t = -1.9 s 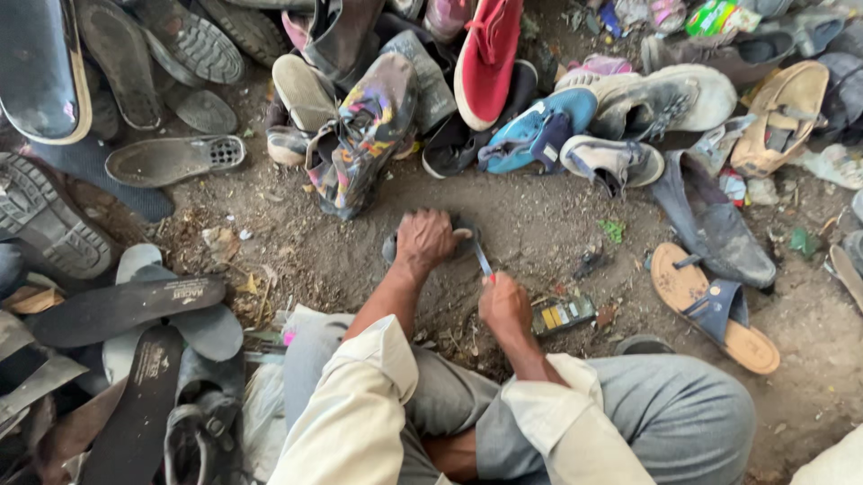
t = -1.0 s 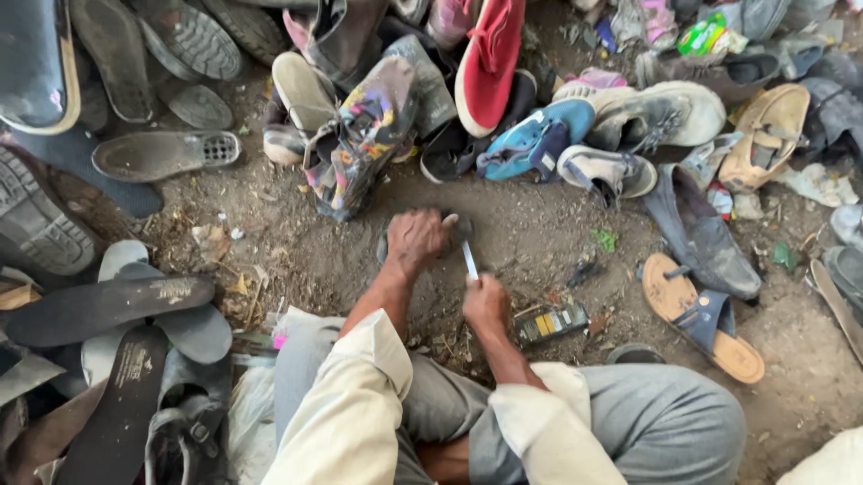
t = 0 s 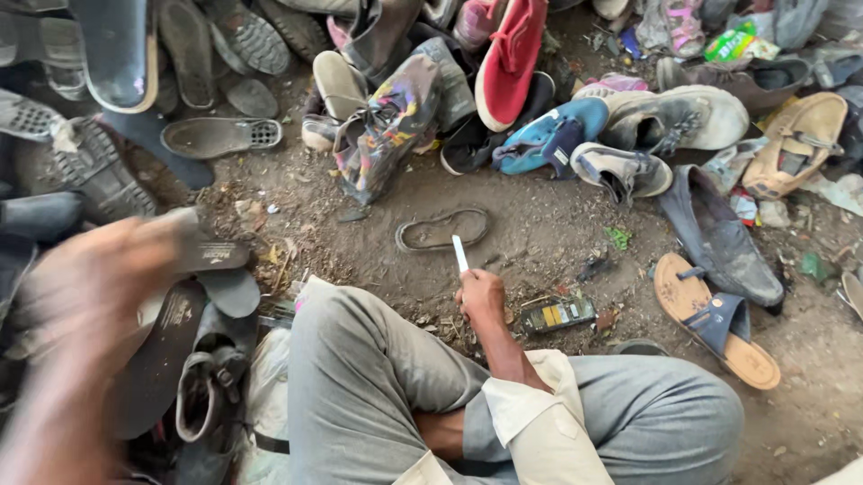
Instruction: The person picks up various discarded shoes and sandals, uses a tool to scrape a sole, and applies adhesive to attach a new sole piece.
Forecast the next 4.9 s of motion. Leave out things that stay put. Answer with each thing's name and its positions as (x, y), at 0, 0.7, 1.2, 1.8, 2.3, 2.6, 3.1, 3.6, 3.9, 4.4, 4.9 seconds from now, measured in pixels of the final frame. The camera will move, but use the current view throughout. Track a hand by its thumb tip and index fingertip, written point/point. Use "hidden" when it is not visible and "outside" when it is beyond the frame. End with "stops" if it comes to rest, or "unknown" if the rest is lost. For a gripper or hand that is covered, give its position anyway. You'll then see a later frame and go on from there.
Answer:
red-handled knife: (462, 261) (456, 264) (457, 259) (468, 257) (485, 245) (506, 242) (491, 238) (541, 180) outside outside (722, 93)
small dark sole rim: (442, 230) (442, 230) (464, 223) (441, 240) (441, 240) (455, 228) outside hidden hidden hidden hidden
flat grey-green slipper: hidden hidden hidden hidden hidden hidden outside outside outside outside (567, 185)
left hand: (202, 250)/(183, 256) (440, 234)/(429, 223) (436, 231)/(435, 234) (403, 191)/(396, 205) (395, 240)/(399, 231) (439, 254)/(439, 226) (288, 11)/(278, 28) (480, 241)/(480, 207) (495, 256)/(480, 222) (492, 255)/(478, 235) (511, 153)/(488, 138)
right hand: (464, 274)/(457, 279) (465, 274)/(459, 281) (460, 261)/(454, 260) (471, 269)/(472, 279) (480, 256)/(479, 258) (495, 251)/(496, 251) (482, 246)/(483, 249) (520, 192)/(525, 194) outside outside (681, 77)/(684, 84)

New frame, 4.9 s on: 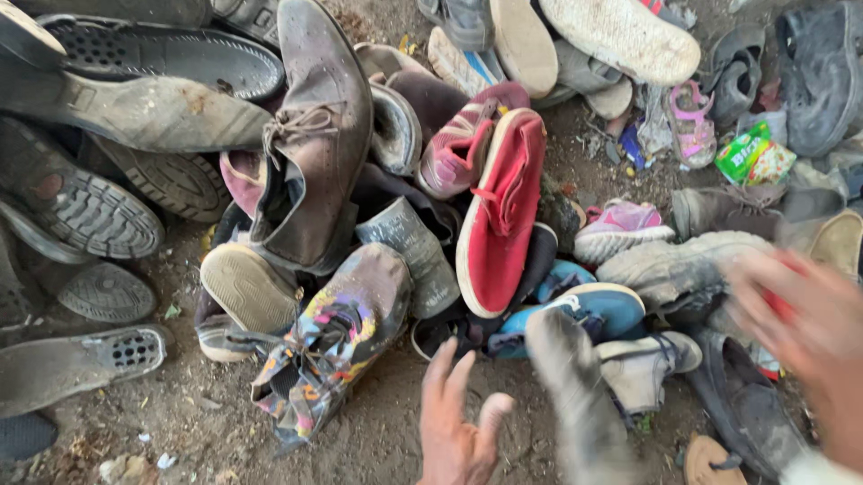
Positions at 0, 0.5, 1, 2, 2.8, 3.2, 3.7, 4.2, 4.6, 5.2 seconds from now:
red-handled knife: (778, 299) (595, 94) (728, 138) (582, 86) (523, 60) (485, 43) (508, 68) (687, 189) (611, 101) (769, 174)
flat grey-green slipper: (577, 391) (534, 423) hidden hidden hidden hidden hidden hidden hidden hidden
beige flip-flop with grey strap: (593, 78) (580, 66) (547, 385) (513, 401) stops
pink shoe with ribbed beige sole: (523, 47) (523, 47) (523, 47) (523, 47) (677, 307) hidden hidden hidden hidden hidden
navy sneaker with white sole: (465, 63) (465, 63) (465, 63) (465, 63) (465, 63) (465, 63) (466, 56) (603, 391) (567, 407) (567, 407)
small shoe with tan sole: hidden hidden hidden hidden (586, 82) (586, 82) (586, 82) (586, 82) (586, 82) (673, 325)
left hand: (510, 401)/(470, 356) (532, 438)/(521, 377) (536, 446)/(526, 389) (422, 347)/(366, 303) (425, 345)/(366, 312) (431, 344)/(371, 311) (437, 345)/(379, 310) (430, 343)/(369, 313) (434, 334)/(375, 304) (434, 333)/(374, 311)
right hand: (715, 261)/(717, 267) (590, 89)/(593, 81) (692, 163)/(698, 157) (553, 93)/(568, 100) (655, 168)/(685, 158) (464, 76)/outside (489, 83)/(515, 20) (643, 203)/(641, 188) (598, 119)/(630, 110) (668, 184)/(677, 197)

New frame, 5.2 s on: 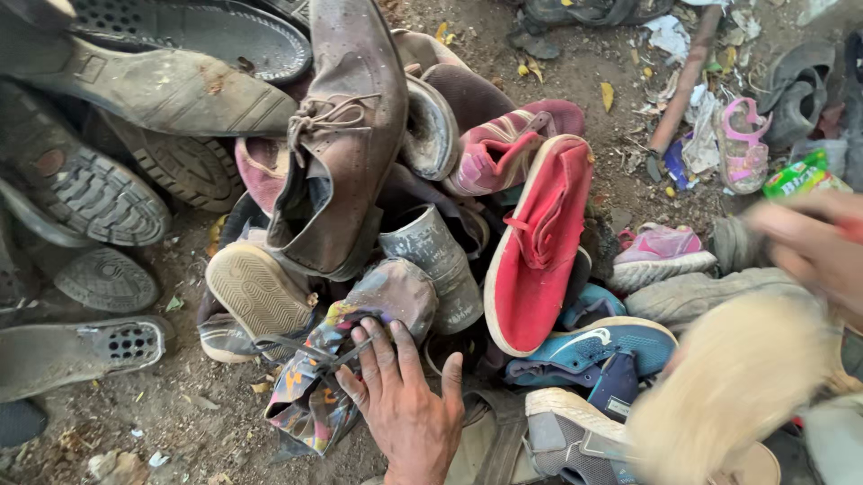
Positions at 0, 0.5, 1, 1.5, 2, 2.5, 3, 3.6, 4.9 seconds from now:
red-handled knife: (850, 229) (577, 55) (738, 118) (556, 52) outside (716, 388) (663, 409) outside outside
small shoe with tan sole: (728, 391) (583, 394) hidden hidden hidden hidden hidden hidden hidden
dusty grey strap shoe: hidden hidden hidden hidden hidden (635, 446) outside stops
dark grey flip-flop: hidden hidden hidden hidden hidden (525, 482) (464, 473) outside outside
left hand: (455, 356)/(391, 326) (453, 341)/(396, 321) (451, 353)/(391, 328) (451, 354)/(401, 328) (451, 343)/(404, 326) (459, 369)/(401, 327) (448, 410)/(415, 355) outside/(470, 457) outside
right hand: (728, 222)/(734, 236) (603, 85)/(602, 55) (712, 136)/(713, 142) (550, 66)/(557, 54) outside (683, 372)/(702, 350) (627, 401)/(631, 378) (560, 482)/(649, 474) outside

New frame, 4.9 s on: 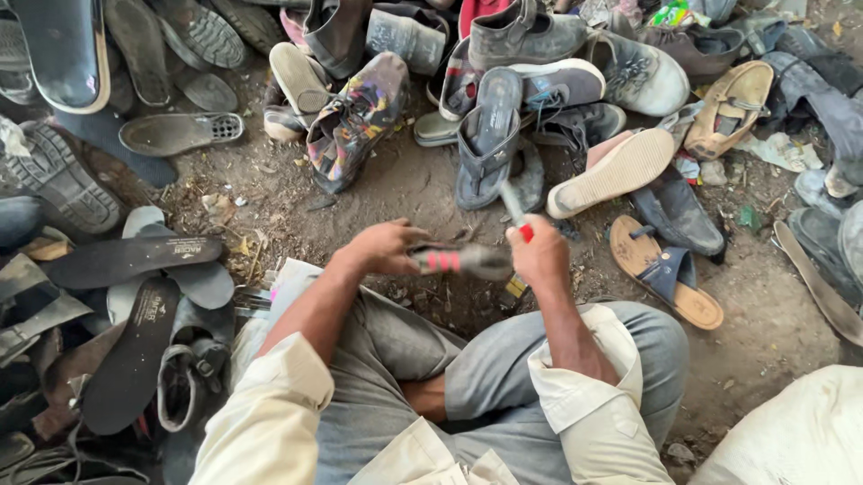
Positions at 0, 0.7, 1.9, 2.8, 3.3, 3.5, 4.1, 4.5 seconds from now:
red-handled knife: (520, 221) hidden hidden (503, 260) stops
grey shoe with red stripes: (456, 260) (489, 208) (464, 220) (477, 221) (492, 235) (481, 249) (417, 206) (393, 209)
left hand: (415, 275)/(424, 239) (454, 249)/(455, 241) (469, 239)/(444, 193) (473, 240)/(466, 200) (471, 221)/(483, 233) (483, 230)/(487, 246) (411, 135)/(414, 158) (341, 142)/(345, 159)
right hand: (508, 233)/(520, 226) (485, 211)/(479, 202) (502, 210)/(493, 203) (506, 211)/(497, 204) (484, 234)/(506, 195) (495, 250)/(522, 204) (423, 206)/(424, 216) (373, 240)/(374, 232)

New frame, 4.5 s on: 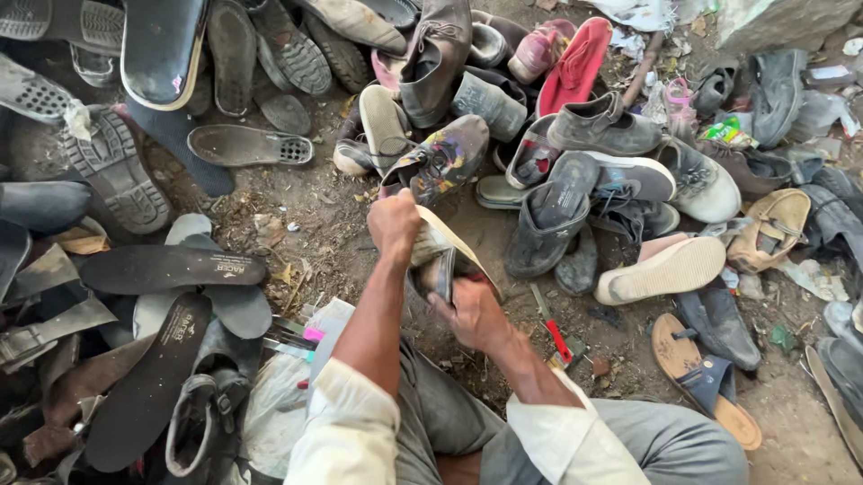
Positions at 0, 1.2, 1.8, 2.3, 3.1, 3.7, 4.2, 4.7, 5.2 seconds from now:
red-handled knife: (552, 327) (552, 327) (552, 327) (552, 327) (552, 327) (533, 294) hidden hidden hidden
grey shoe with red stripes: (445, 263) (488, 309) (476, 318) (595, 335) hidden hidden hidden hidden hidden
cream rubber sole: hidden (489, 232) (444, 200) (408, 189) (501, 287) hidden hidden hidden hidden
dark grey flip-flop: (553, 216) (553, 216) (553, 216) (553, 216) (553, 216) (553, 216) (533, 225) (498, 261) (514, 268)
left hand: (403, 187)/(398, 203) (496, 233)/(469, 214) (432, 175)/(428, 177) (389, 167)/(381, 172) (482, 223)/(494, 239) (504, 183)/(510, 173) (527, 227)/(517, 224) (475, 241)/(474, 250) (538, 286)/(519, 249)
right hand: (431, 295)/(431, 287) (492, 323)/(522, 271) (477, 336)/(508, 269) (573, 343)/(610, 311) (565, 310)/(586, 290) (537, 316)/(535, 320) (536, 314)/(535, 312) (515, 291)/(523, 272) (533, 287)/(530, 265)

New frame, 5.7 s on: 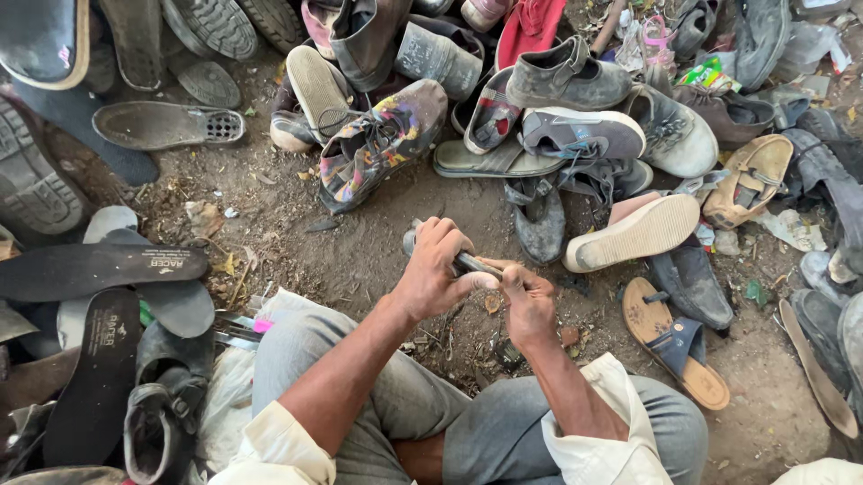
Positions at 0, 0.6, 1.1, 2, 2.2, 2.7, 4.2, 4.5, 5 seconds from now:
red-handled knife: hidden (533, 323) (523, 330) (494, 353) (497, 355) (510, 346) (493, 365) (488, 345) (481, 319)
dark grey flip-flop: (469, 264) (392, 201) (406, 218) (443, 241) (447, 242) (458, 251) (454, 251) (448, 249) (438, 238)
left hand: (496, 287)/(466, 253) (389, 207)/(364, 155) (392, 165)/(383, 175) (433, 185)/(429, 210) (438, 186)/(435, 211) (454, 210)/(449, 225) (441, 198)/(438, 217) (431, 197)/(433, 214) (406, 179)/(429, 206)
right hand: (513, 274)/(489, 263) (519, 290)/(535, 288) (491, 261)/(486, 250) (453, 268)/(456, 260) (457, 267)/(460, 260) (475, 279)/(475, 290) (463, 273)/(466, 264) (457, 270)/(460, 261) (478, 289)/(472, 285)

